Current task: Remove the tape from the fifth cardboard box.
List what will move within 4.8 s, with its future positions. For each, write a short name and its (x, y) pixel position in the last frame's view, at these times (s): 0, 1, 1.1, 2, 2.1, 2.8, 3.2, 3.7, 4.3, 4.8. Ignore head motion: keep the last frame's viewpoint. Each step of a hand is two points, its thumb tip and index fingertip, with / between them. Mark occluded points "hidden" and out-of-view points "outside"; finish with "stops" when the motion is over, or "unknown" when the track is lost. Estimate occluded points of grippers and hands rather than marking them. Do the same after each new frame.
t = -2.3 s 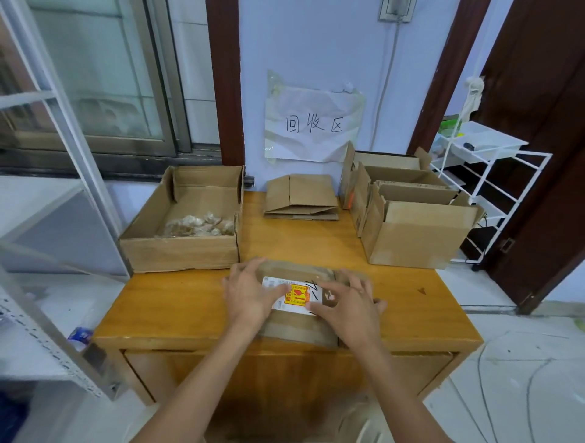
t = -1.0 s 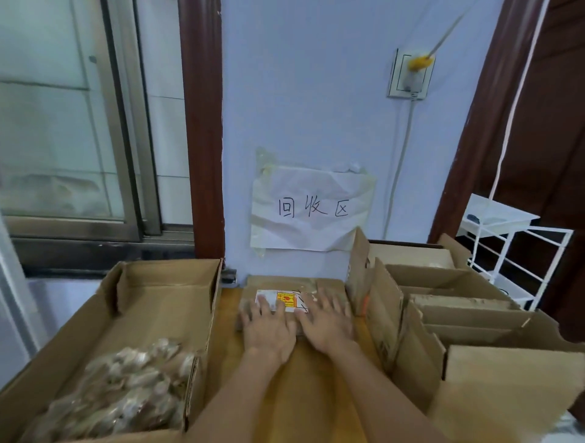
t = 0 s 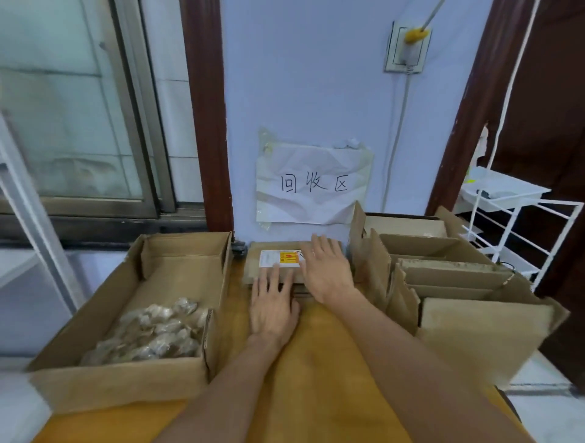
plain brown cardboard box with clear tape: (475, 329) (471, 356) (464, 363) (304, 415) (282, 405) (290, 410) (287, 412) (291, 415) (294, 411) (297, 413)
left hand: (294, 298)/(289, 272) (398, 442)/(372, 372) outside/(367, 373) outside/(267, 331) outside/(290, 327) outside/(359, 319) outside/(352, 322) outside/(348, 318) outside/(346, 318) outside/(350, 320)
right hand: (302, 259)/(305, 242) (451, 360)/(441, 327) (455, 350)/(454, 337) (413, 419)/(396, 324) outside/(336, 349) (381, 419)/(369, 349) (391, 409)/(414, 414) (384, 423)/(405, 430) (392, 408)/(417, 416) (400, 391)/(422, 439)

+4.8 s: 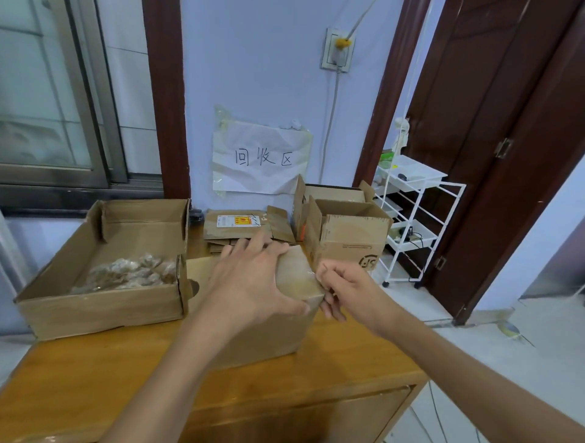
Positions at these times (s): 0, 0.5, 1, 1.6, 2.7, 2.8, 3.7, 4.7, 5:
plain brown cardboard box with clear tape: (256, 309) (259, 311) (260, 311) (261, 312) (269, 310) (281, 308) (320, 349) (322, 339) (323, 351)
left hand: (315, 304)/(290, 237) (317, 311)/(294, 240) (318, 316)/(296, 245) (320, 317)/(296, 244) (341, 338)/(304, 263) (344, 313)/(306, 244) (266, 279)/(265, 291) (263, 287)/(266, 305) (289, 282)/(280, 309)
right hand: (319, 273)/(328, 292) (312, 273)/(342, 282) (324, 284)/(329, 310) (313, 273)/(335, 294) (332, 274)/(320, 270) (341, 261)/(325, 256) (286, 263)/(286, 273) (276, 309)/(291, 223) (280, 309)/(291, 232)

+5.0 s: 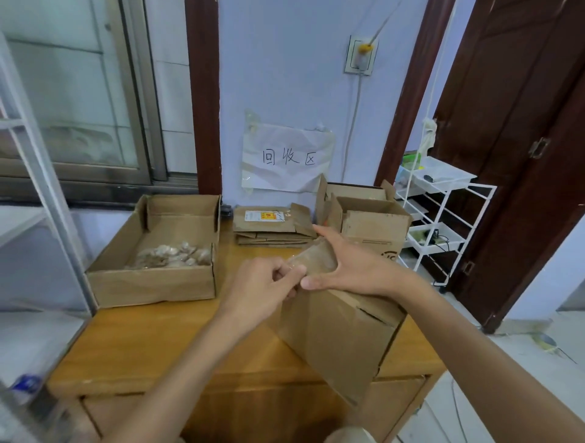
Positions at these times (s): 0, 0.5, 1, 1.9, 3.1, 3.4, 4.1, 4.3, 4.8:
plain brown cardboard box with clear tape: (336, 324) (336, 323) (339, 320) (333, 319) (292, 308) (294, 302) stops
left hand: (308, 262)/(300, 287) (291, 275)/(291, 287) (289, 269)/(272, 267) (269, 259)/(275, 273) (311, 297)/(318, 264) (342, 299)/(320, 262) (339, 300)/(319, 263) stops
right hand: (300, 286)/(310, 222) (319, 302)/(318, 242) (321, 300)/(319, 243) (313, 302)/(314, 246) (351, 287)/(352, 272) (352, 287)/(354, 274) (350, 279)/(350, 276) (356, 272)/(355, 277) (355, 280)/(340, 266)

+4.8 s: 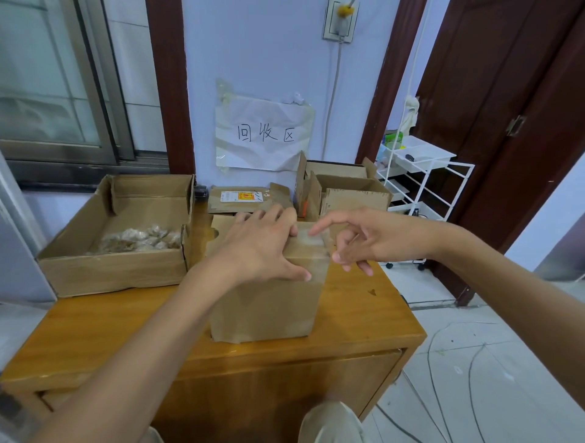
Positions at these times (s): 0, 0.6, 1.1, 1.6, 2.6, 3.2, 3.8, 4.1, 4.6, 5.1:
left hand: (314, 276)/(295, 235) (311, 282)/(296, 234) (310, 279)/(295, 233) (311, 278)/(295, 232) (318, 278)/(293, 211) (322, 252)/(305, 223) (320, 261)/(309, 228) (321, 251)/(308, 222) (310, 254)/(302, 214) (316, 269)/(304, 219)
right hand: (332, 257)/(316, 243) (319, 244)/(331, 256) (328, 268)/(331, 270) (326, 260)/(322, 232) (341, 250)/(336, 278) (330, 241)/(338, 253) (313, 253)/(322, 232) (310, 243)/(322, 236) (315, 246)/(324, 245) (320, 244)/(328, 245)

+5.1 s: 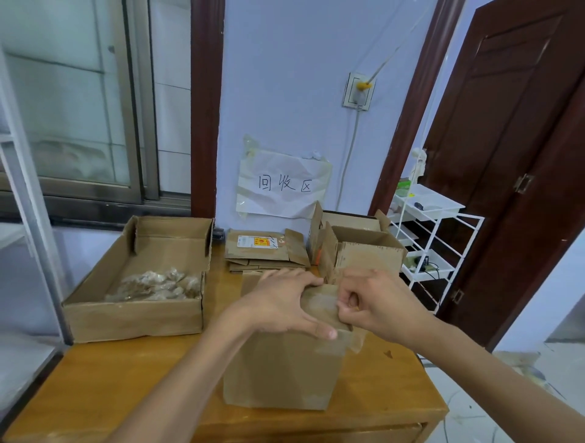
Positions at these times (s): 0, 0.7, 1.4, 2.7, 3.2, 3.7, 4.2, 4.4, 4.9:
plain brown cardboard box with clear tape: (287, 345) (288, 343) (288, 343) (290, 344) (301, 333) (307, 348) (333, 322) (337, 329) (312, 316)
left hand: (337, 336)/(324, 278) (339, 335)/(325, 279) (338, 331)/(323, 279) (341, 334)/(325, 279) (358, 326)/(336, 251) (377, 317)/(334, 250) (367, 383)/(358, 272) (363, 409)/(374, 300) (336, 316)/(333, 211)
right hand: (341, 308)/(349, 310) (336, 298)/(338, 302) (312, 306)/(319, 295) (386, 302)/(390, 315) (396, 287)/(362, 309) (396, 316)/(395, 331) (407, 277)/(362, 318) (377, 278)/(340, 315) (347, 345)/(363, 247)

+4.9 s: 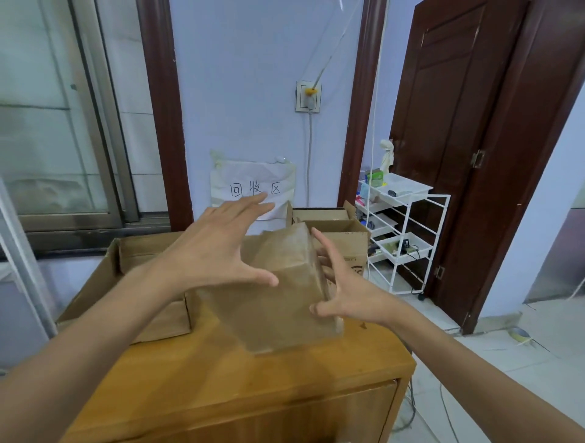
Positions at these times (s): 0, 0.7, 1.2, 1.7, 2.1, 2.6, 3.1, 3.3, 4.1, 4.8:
plain brown cardboard box with clear tape: (274, 292) (255, 323) stops
left hand: (283, 283)/(277, 202) (282, 310)/(276, 258) (279, 304)/(273, 262) stops
right hand: (306, 312)/(311, 229) (311, 287)/(308, 268) (294, 294)/(303, 291) (299, 291)/(306, 291) (290, 287)/(306, 283) (294, 286)/(312, 282) (289, 280)/(316, 291) (291, 282)/(317, 280) (283, 281)/(318, 287) (298, 269)/(302, 298)

